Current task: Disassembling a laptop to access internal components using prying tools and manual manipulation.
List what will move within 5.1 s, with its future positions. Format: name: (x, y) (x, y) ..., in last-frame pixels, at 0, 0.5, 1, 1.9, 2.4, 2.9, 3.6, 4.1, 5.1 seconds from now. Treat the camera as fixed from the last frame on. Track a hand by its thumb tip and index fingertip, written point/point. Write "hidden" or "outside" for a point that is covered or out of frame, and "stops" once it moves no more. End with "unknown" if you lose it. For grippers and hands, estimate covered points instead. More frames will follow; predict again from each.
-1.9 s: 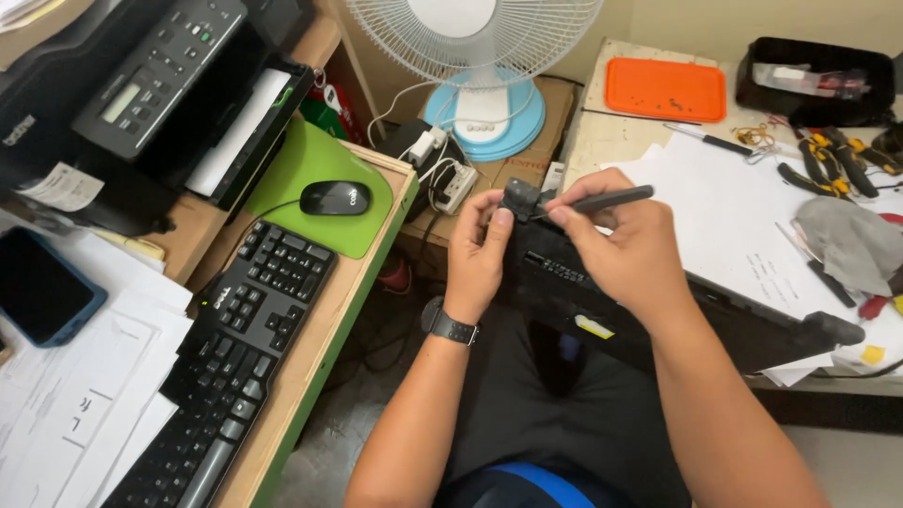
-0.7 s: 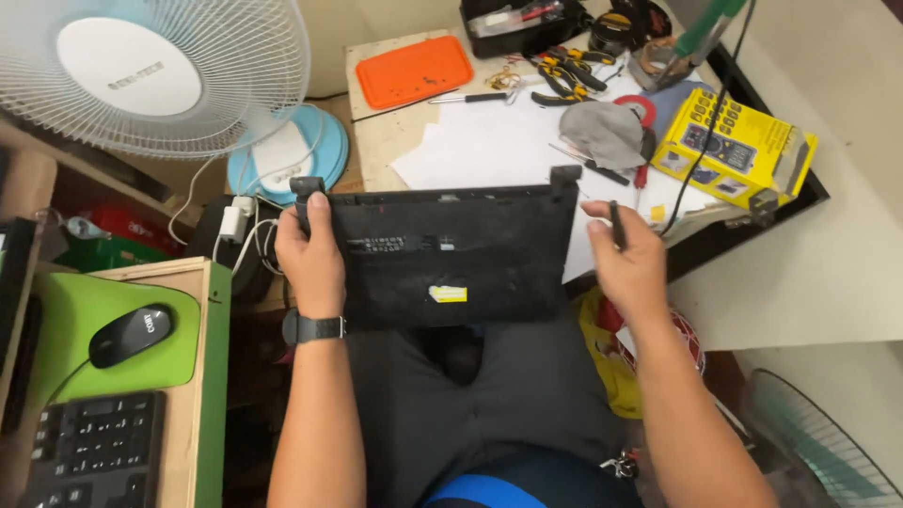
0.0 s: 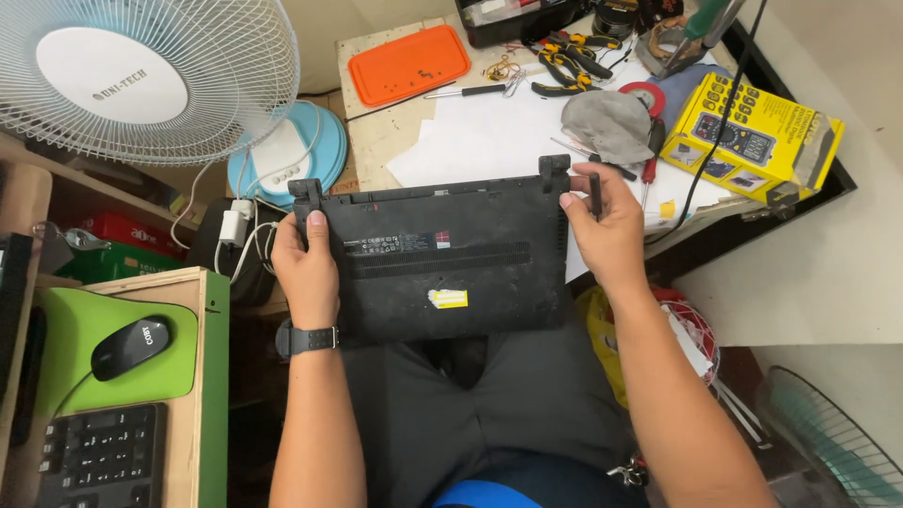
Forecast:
black laptop: (435, 260) (437, 261) (444, 264) (425, 323) (424, 324) (428, 327) (451, 282) (453, 292) (466, 290)
black-handled flat prying tool: (595, 195) (584, 180) (578, 179) (586, 300) (588, 325) (592, 339) (611, 200) (588, 203) (536, 221)
left hand: (314, 211)/(313, 209) (314, 218)/(312, 214) (311, 222)/(309, 216) (251, 259)/(276, 262) (243, 270)/(269, 258) (247, 273)/(261, 259) (306, 239)/(298, 230) (331, 251)/(320, 244) (340, 233)/(335, 234)
right hand: (568, 197)/(575, 166) (549, 189)/(570, 149) (549, 192)/(563, 159) (514, 277)/(564, 216) (522, 285)/(568, 218) (527, 290)/(575, 226) (579, 188)/(588, 151) (569, 202)/(571, 168) (546, 206)/(554, 194)

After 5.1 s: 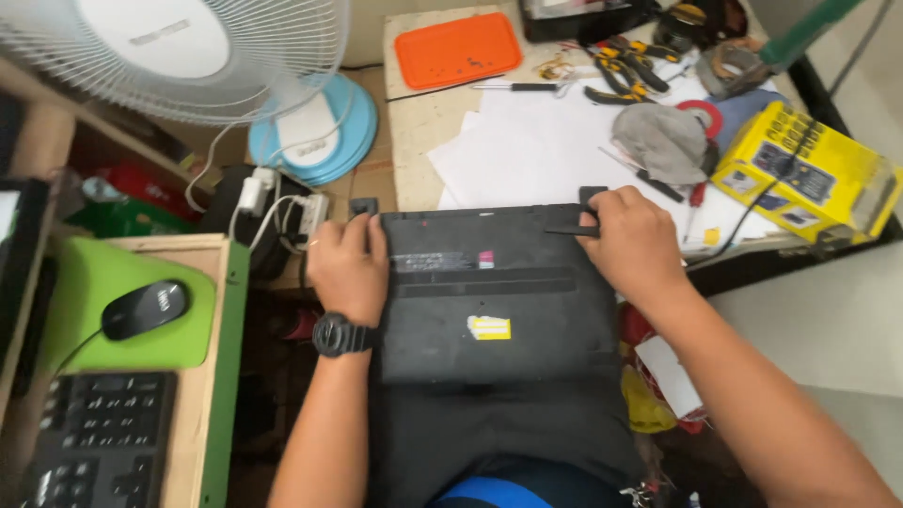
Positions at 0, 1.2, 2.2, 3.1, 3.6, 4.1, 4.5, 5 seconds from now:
black laptop: (494, 294) (489, 296) (493, 291) (499, 292) (486, 293) (462, 306) (470, 298) (471, 296)
black-handled flat prying tool: (573, 231) (576, 227) (608, 187) (589, 140) (535, 105) (478, 101) (445, 100) (450, 90)
small black hinge cover piece: hidden hidden hidden (579, 155) (521, 127) (477, 120) (442, 118) (451, 121)
left hand: (371, 218)/(366, 218) (371, 219)/(367, 220) (372, 219)/(369, 217) (372, 221)/(372, 215) (368, 225)/(363, 218) (356, 228)/(354, 216) stops
right hand: (586, 218)/(596, 206) (602, 221)/(586, 217) (608, 200)/(596, 187) (592, 154)/(582, 145) (533, 128)/(523, 120) (487, 113)/(481, 114) (446, 111)/(438, 107) (440, 100)/(433, 94)

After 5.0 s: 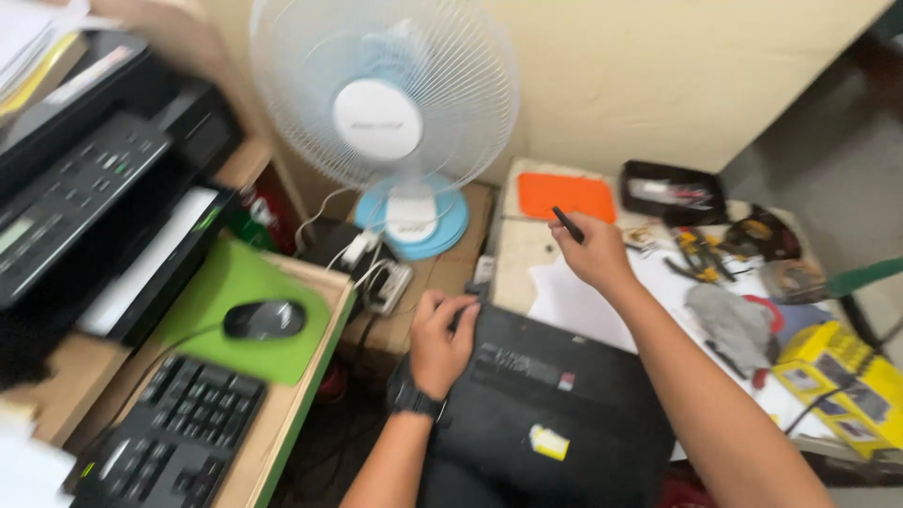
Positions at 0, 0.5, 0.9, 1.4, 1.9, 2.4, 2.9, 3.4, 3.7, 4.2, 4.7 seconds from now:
black laptop: (557, 402) (556, 412) (558, 412) (561, 413) (556, 405) (564, 402) (565, 408) (571, 418) (573, 423) stops
black-handled flat prying tool: (569, 226) (458, 332) (447, 337) (450, 328) (514, 274) (583, 225) (572, 221) (590, 207) (594, 262) (506, 316) (491, 316)
small black hinge cover piece: hidden hidden hidden hidden (494, 274) (557, 247) (562, 237) stops
left hand: (473, 304)/(473, 300) (466, 306)/(471, 293) (460, 304)/(469, 294) (460, 308)/(472, 301) (464, 308)/(468, 294) (466, 311)/(470, 297) (481, 351)/(480, 348) (473, 357)/(483, 363) (479, 374)/(474, 372) (478, 352)/(460, 308) (480, 352)/(476, 318)
right hand: (558, 231)/(554, 224) (489, 314)/(486, 315) (476, 308)/(478, 317) (480, 310)/(482, 310) (505, 284)/(495, 270) (561, 252)/(557, 241) (567, 238)/(563, 231) (588, 210)/(580, 209) (587, 266)/(593, 253) (504, 323)/(507, 290) (488, 326)/(479, 306)

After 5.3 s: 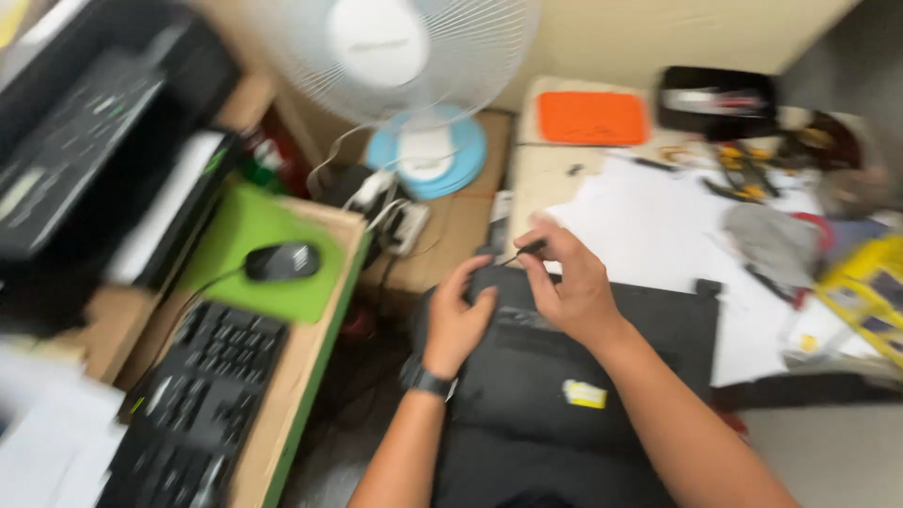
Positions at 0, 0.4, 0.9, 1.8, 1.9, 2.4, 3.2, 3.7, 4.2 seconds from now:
black-handled flat prying tool: (528, 250) (722, 197) (714, 212) stops
black precision screwdriver: (765, 279) hidden hidden (706, 263) (646, 276) (505, 260) (465, 256) (489, 259) (501, 268)
left hand: (492, 291)/(487, 255) (531, 294)/(529, 273) (555, 305)/(553, 293) (499, 294)/(479, 255) (495, 296)/(467, 254) (495, 298)/(463, 264) (483, 273)/(486, 264) (488, 272)/(500, 254) (492, 269)/(491, 275)
right hand: (523, 253)/(526, 226) (732, 217)/(734, 188) (738, 222)/(734, 227) (688, 263)/(696, 249) (626, 278)/(637, 265) (504, 263)/(510, 228) (472, 271)/(451, 267) (491, 264)/(479, 252) (488, 270)/(484, 251)

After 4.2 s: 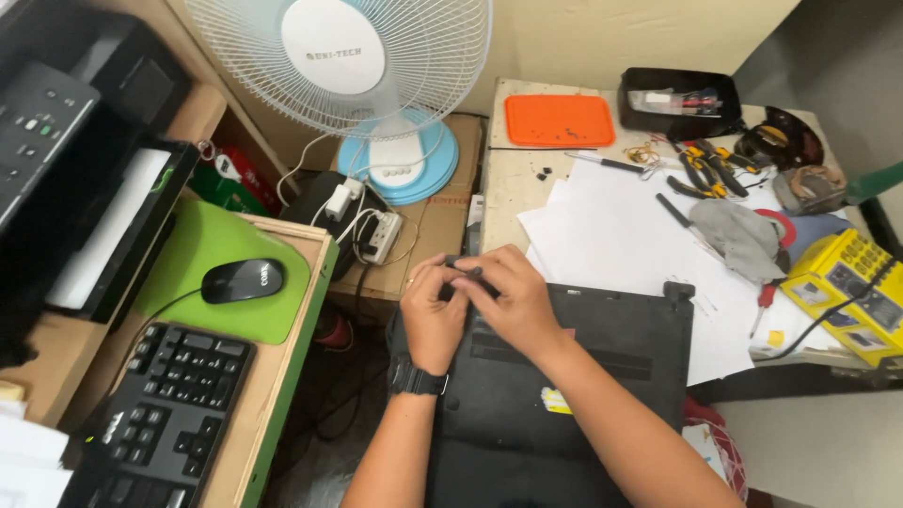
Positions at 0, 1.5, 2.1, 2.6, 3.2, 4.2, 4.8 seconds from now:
black precision screwdriver: (471, 277) (582, 241) (583, 242) (646, 228) stops
slim dark metal-tipped pick tool: hidden hidden hidden hidden (747, 241) (473, 264) (452, 256)
left hand: (465, 277)/(463, 282) (472, 288)/(466, 278) (471, 287)/(466, 281) (471, 286)/(470, 283) (472, 286)/(473, 286) (470, 294)/(443, 264) (469, 292)/(442, 263)
right hand: (459, 279)/(454, 260) (545, 261)/(559, 226) (558, 266)/(570, 232) (702, 238)/(689, 237) (740, 245)/(739, 243) (470, 269)/(476, 273) (459, 266)/(478, 269)

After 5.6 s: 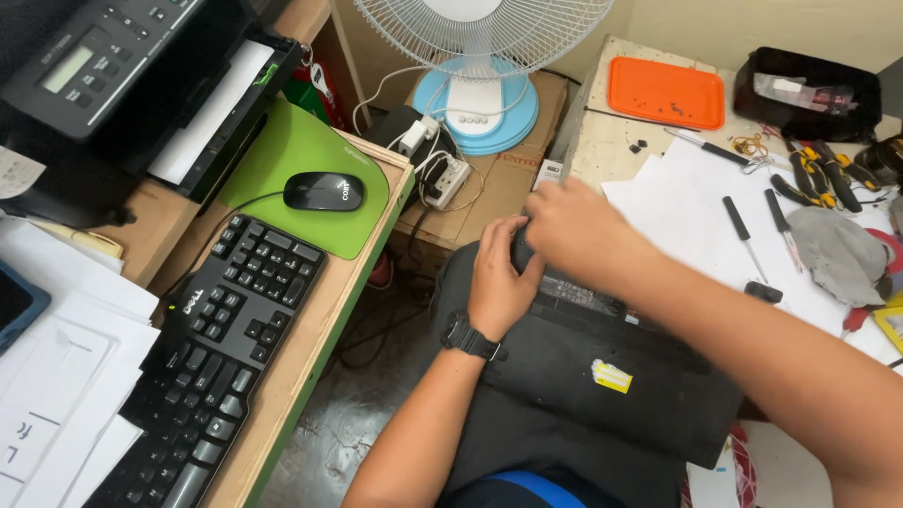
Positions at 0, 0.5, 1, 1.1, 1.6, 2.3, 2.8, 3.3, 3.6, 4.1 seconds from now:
black laptop: (618, 343) (619, 344) (619, 348) (630, 355) (841, 230) outside (818, 274) (626, 269) (618, 258) (608, 264)
slim dark metal-tipped pick tool: (600, 222) (645, 230) (756, 401) (775, 406) hidden hidden outside (773, 279) (745, 255) (779, 263)
left hand: (539, 252)/(524, 220) (543, 243)/(518, 213) (540, 224)/(531, 212) (552, 217)/(543, 202) (657, 70)/(713, 64) (601, 108)/(685, 95) (592, 133)/(612, 155) (513, 203)/(499, 212) (503, 202)/(495, 213) (512, 205)/(505, 218)
right hand: (546, 237)/(549, 238) (630, 238)/(623, 216) (748, 380)/(723, 368) (746, 383)/(760, 371) outside outside outside (737, 260)/(745, 277) (726, 248)/(746, 260) (770, 259)/(775, 250)

